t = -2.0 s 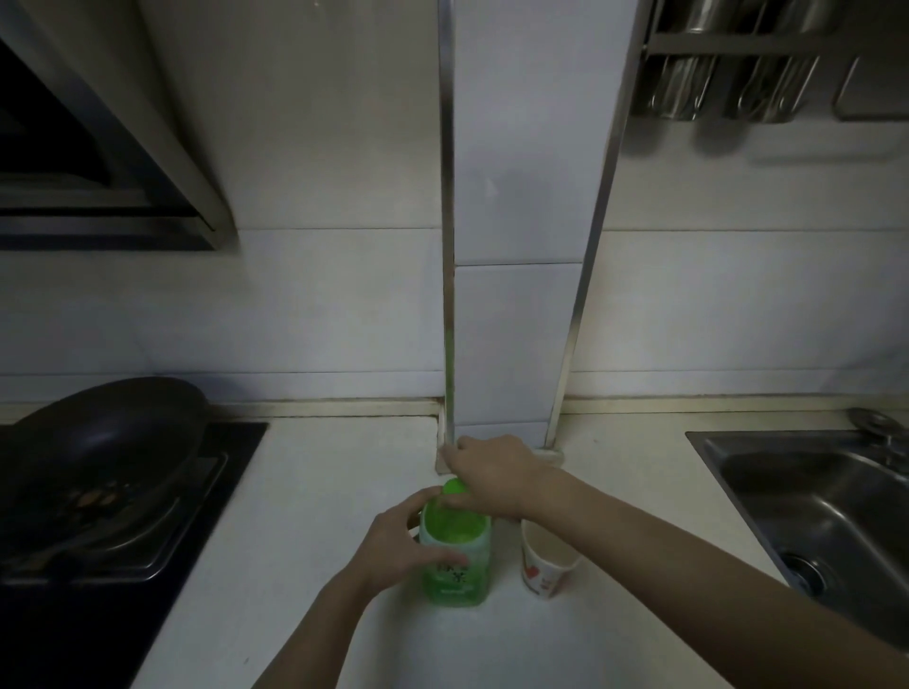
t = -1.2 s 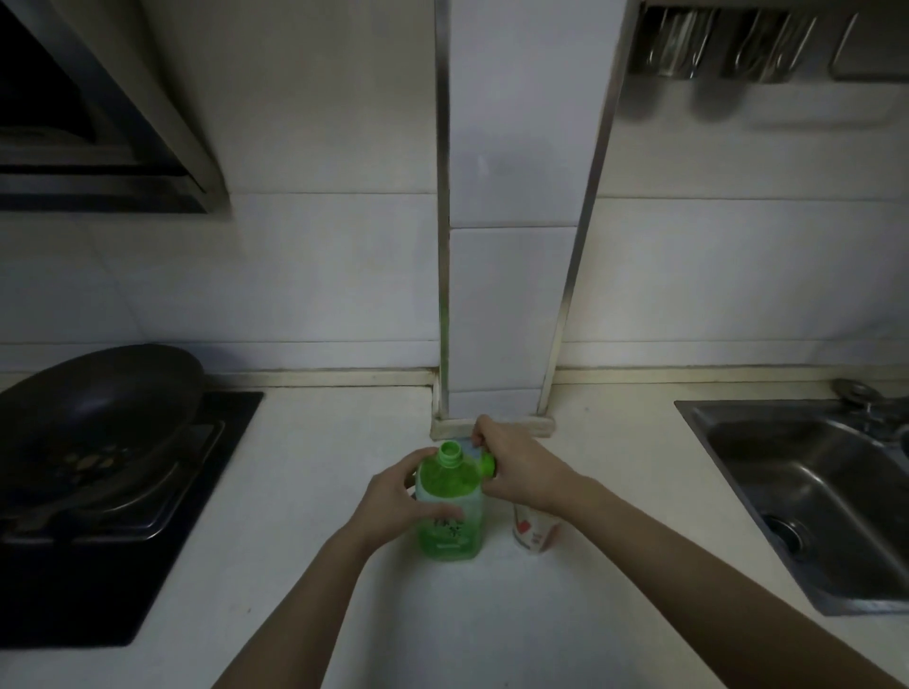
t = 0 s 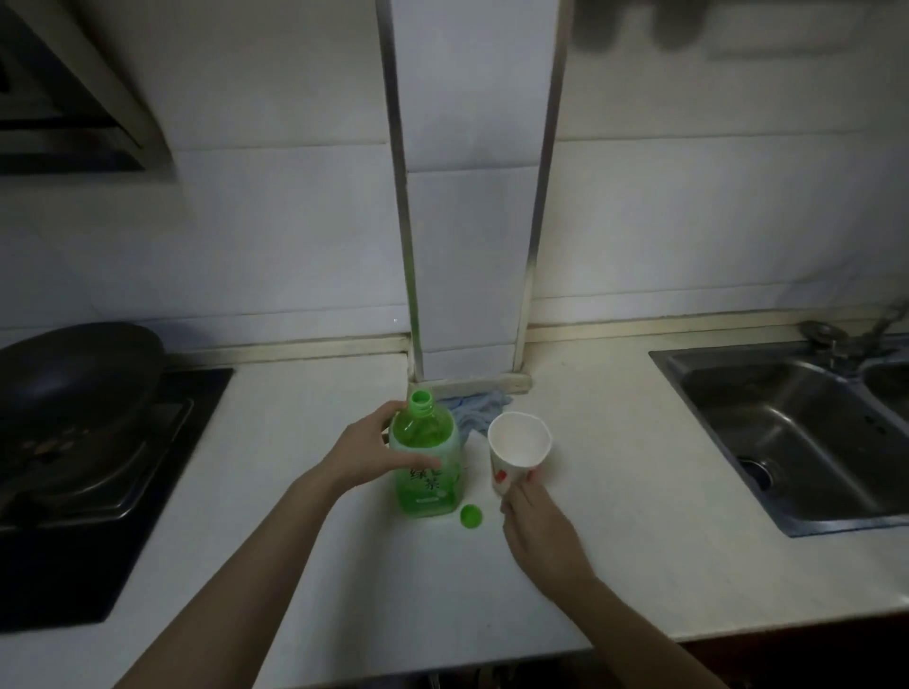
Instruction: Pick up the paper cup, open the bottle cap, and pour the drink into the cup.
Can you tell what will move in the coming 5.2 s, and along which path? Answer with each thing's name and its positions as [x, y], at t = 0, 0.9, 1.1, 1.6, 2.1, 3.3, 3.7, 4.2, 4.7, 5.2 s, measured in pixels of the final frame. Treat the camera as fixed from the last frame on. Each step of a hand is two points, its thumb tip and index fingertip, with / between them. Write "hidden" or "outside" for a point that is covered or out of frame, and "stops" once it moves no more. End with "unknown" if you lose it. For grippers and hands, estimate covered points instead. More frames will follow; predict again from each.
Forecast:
green tea bottle: [426, 462] [426, 455] [435, 450] [451, 402] [445, 313] [452, 285] [462, 268] [466, 282] [465, 269] [465, 258]
white and red paper cup: [517, 452] [497, 421] [513, 390] [550, 275] [561, 300] [570, 325] [581, 333] [584, 346] [584, 365] [587, 380]
left hand: [437, 461]/[424, 409] [445, 487]/[418, 428] [461, 482]/[422, 433] [472, 431]/[434, 396] [465, 350]/[432, 300] [432, 319]/[436, 256] [444, 300]/[446, 237] [446, 317]/[450, 256] [445, 301]/[448, 238] [446, 294]/[450, 228]
right hand: [511, 518]/[508, 499] [482, 474]/[501, 428] [498, 447]/[521, 397] [532, 346]/[549, 284] [545, 371]/[558, 311] [531, 397]/[545, 338] [539, 405]/[554, 345] [546, 416]/[560, 355] [550, 432]/[563, 374] [557, 447]/[568, 390]

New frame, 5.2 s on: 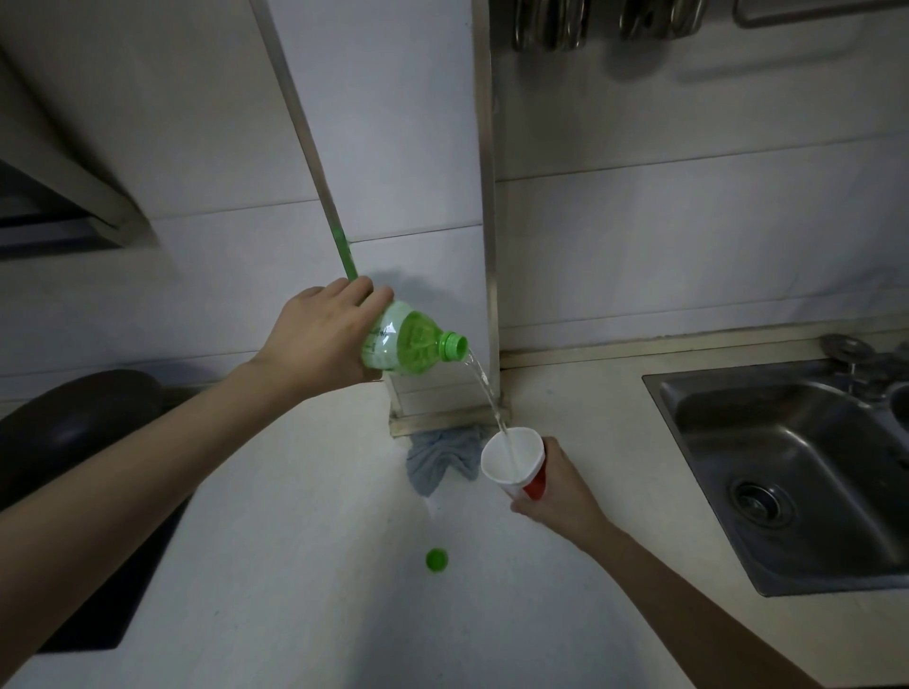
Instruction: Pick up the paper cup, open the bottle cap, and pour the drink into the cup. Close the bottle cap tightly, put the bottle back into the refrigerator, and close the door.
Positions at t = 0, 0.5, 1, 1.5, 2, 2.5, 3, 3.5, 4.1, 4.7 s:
green tea bottle: [395, 338] [395, 336] [400, 342] [377, 340] [362, 351] [341, 361] [339, 379] [365, 431] [381, 533] [370, 545]
white and red paper cup: [514, 463] [511, 477] [497, 463] [474, 459] [464, 469] [443, 489] [428, 507] [406, 515] [432, 565] [412, 558]
left hand: [377, 375]/[378, 311] [373, 370]/[377, 307] [383, 375]/[382, 314] [364, 375]/[362, 315] [341, 389]/[342, 327] [314, 408]/[315, 338] [316, 426]/[313, 353] [377, 472]/[345, 404] [405, 548]/[363, 511] [396, 564]/[344, 487]
right hand: [507, 508]/[525, 445] [502, 519]/[519, 456] [492, 508]/[504, 448] [475, 505]/[484, 449] [457, 509]/[475, 457] [449, 519]/[460, 456] [438, 530]/[454, 463] [429, 513]/[449, 448] [456, 547]/[482, 494] [482, 568]/[494, 561]

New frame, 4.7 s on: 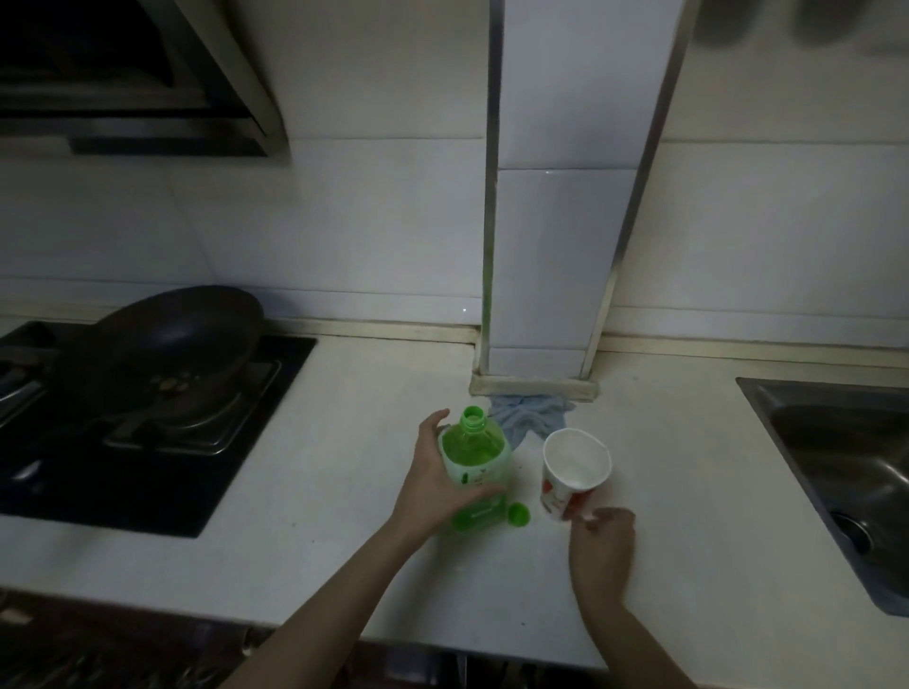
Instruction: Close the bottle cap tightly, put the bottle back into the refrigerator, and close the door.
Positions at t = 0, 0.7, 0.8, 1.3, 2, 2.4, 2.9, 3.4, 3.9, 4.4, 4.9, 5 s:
green bottle cap: [518, 514] hidden hidden hidden [491, 411] [475, 412] stops
left hand: [506, 493]/[451, 414] [504, 476]/[482, 424] stops
right hand: [578, 523]/[592, 518] [521, 583]/[514, 546] [525, 592]/[515, 551] [520, 541]/[516, 509] [488, 410]/[480, 387] [465, 419]/[471, 392] [438, 399]/[489, 407] [483, 407]/[465, 397] [479, 403]/[459, 402] [463, 419]/[486, 400] [449, 360]/[500, 386] [450, 385]/[477, 388]

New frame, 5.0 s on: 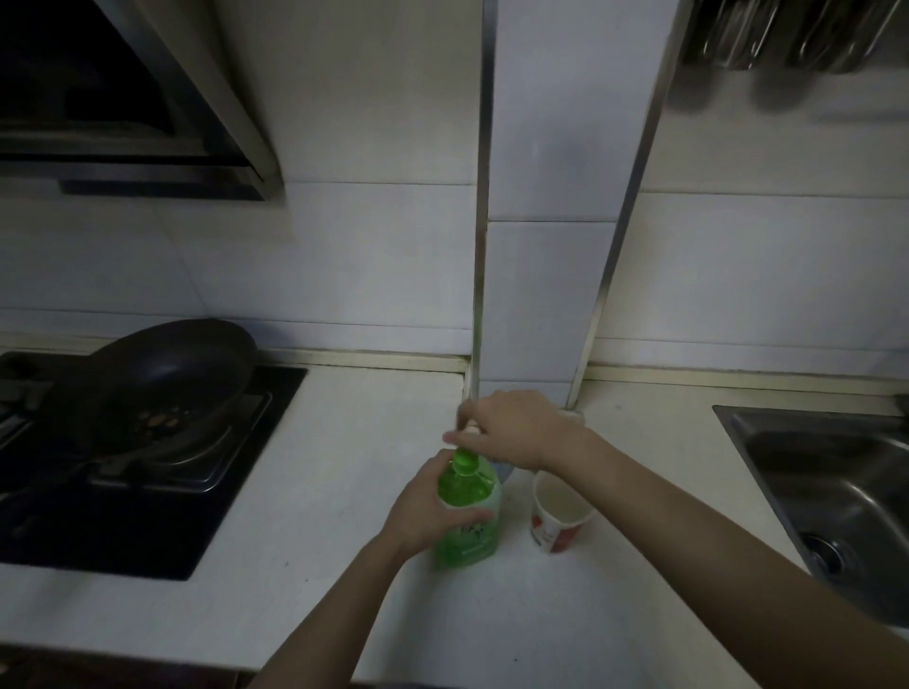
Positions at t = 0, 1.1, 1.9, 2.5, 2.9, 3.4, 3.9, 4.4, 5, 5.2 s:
green tea bottle: [467, 513] [467, 524] [468, 510] [456, 501] [365, 449] [110, 497] outside hidden hidden hidden
green bottle cap: [466, 457] hidden [465, 462] [446, 449] [341, 382] [15, 383] outside hidden hidden hidden
left hand: [496, 515]/[473, 458] [492, 513]/[466, 463] [496, 522]/[460, 470] [478, 504]/[436, 469] [392, 446]/[335, 409] [138, 459]/[30, 427] outside unknown
right hand: [445, 432]/[470, 432] [470, 449]/[477, 461] [481, 454]/[476, 410] [498, 456]/[488, 456] [409, 444]/[400, 457] [224, 474]/[207, 509] outside outside outside outside

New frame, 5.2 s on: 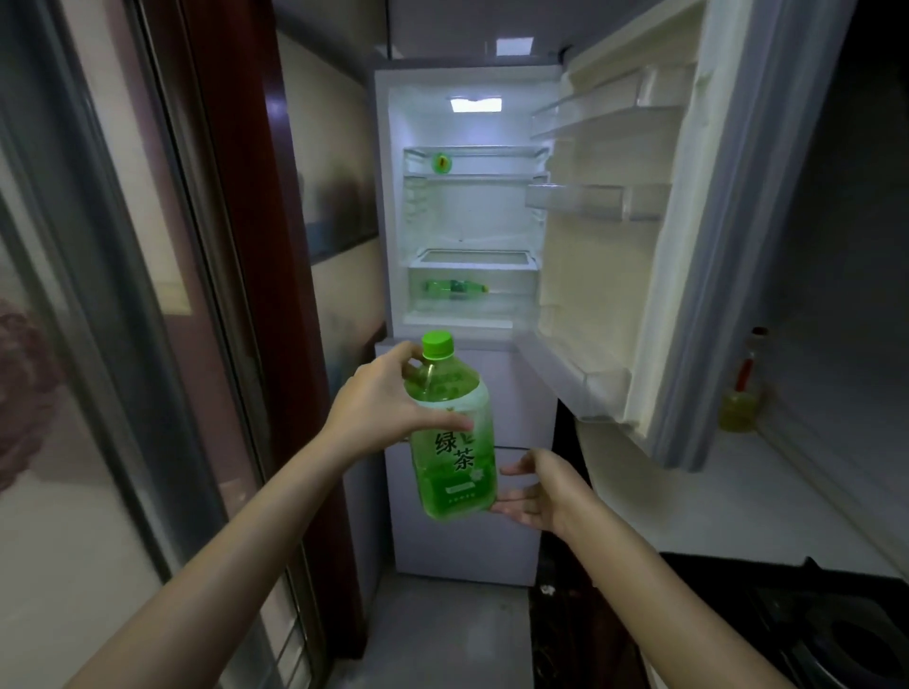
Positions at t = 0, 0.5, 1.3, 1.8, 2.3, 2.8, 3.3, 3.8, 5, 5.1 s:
green tea bottle: [452, 435] [419, 356] [424, 258] [441, 226] [444, 226] [442, 228] stops
green bottle cap: [438, 342] [419, 287] [425, 214] [437, 191] stops
left hand: [476, 423]/[441, 360] [438, 338]/[423, 300] [432, 249]/[431, 221] [444, 221]/[442, 197] [451, 221]/[444, 201] [453, 217]/[443, 203] [442, 217]/[436, 216] [440, 228]/[437, 213] [430, 301]/[428, 299] [429, 300]/[427, 300]
right hand: [516, 475]/[500, 477] [464, 374]/[448, 394] [448, 286]/[443, 287] [463, 250]/[458, 247] [456, 229]/[452, 239] [448, 245]/[450, 233] [439, 246]/[446, 232] [449, 250]/[452, 239] [459, 304]/[464, 307] [459, 302]/[464, 305]

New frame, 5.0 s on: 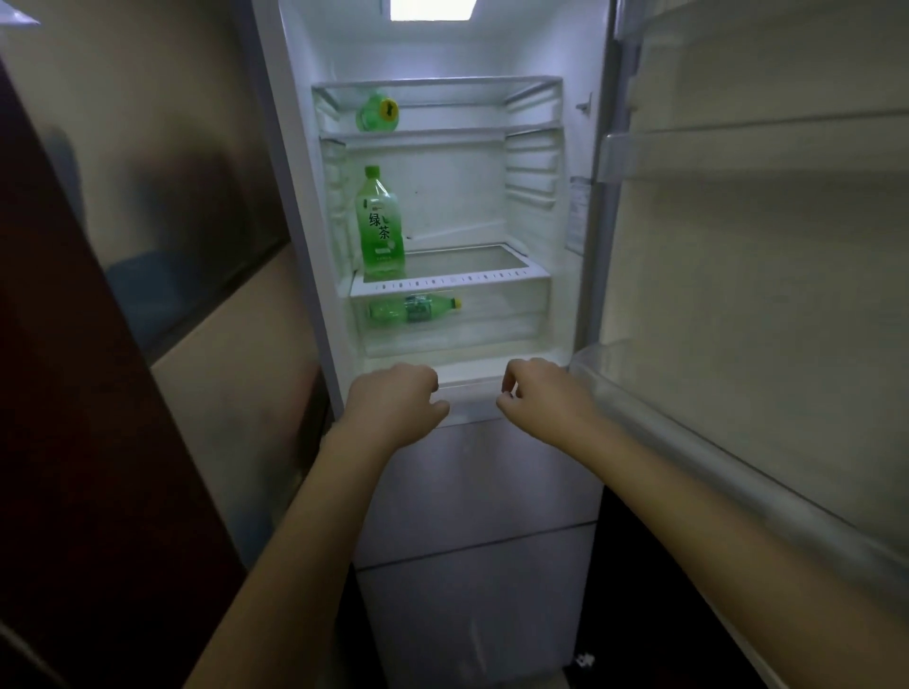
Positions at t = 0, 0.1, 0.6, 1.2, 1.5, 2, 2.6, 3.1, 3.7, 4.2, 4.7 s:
upper refrigerator door: [767, 270] [767, 270] [767, 270] [767, 270] [834, 185] [825, 208] [660, 273] [529, 280] [469, 218] [455, 196] [444, 245]
left hand: [446, 393]/[432, 382] [450, 396]/[436, 389] [710, 471]/[677, 424] outside outside outside outside/[901, 440] [479, 453]/[413, 373] [289, 349]/[269, 304] [273, 307]/[258, 278] [319, 331]/[287, 251]
right hand: [503, 387]/[509, 388] [512, 389]/[516, 389] [879, 509]/[869, 498] outside outside outside outside [545, 557]/[521, 487] [415, 438]/[382, 386] [397, 373]/[370, 342] [389, 349]/[359, 314]

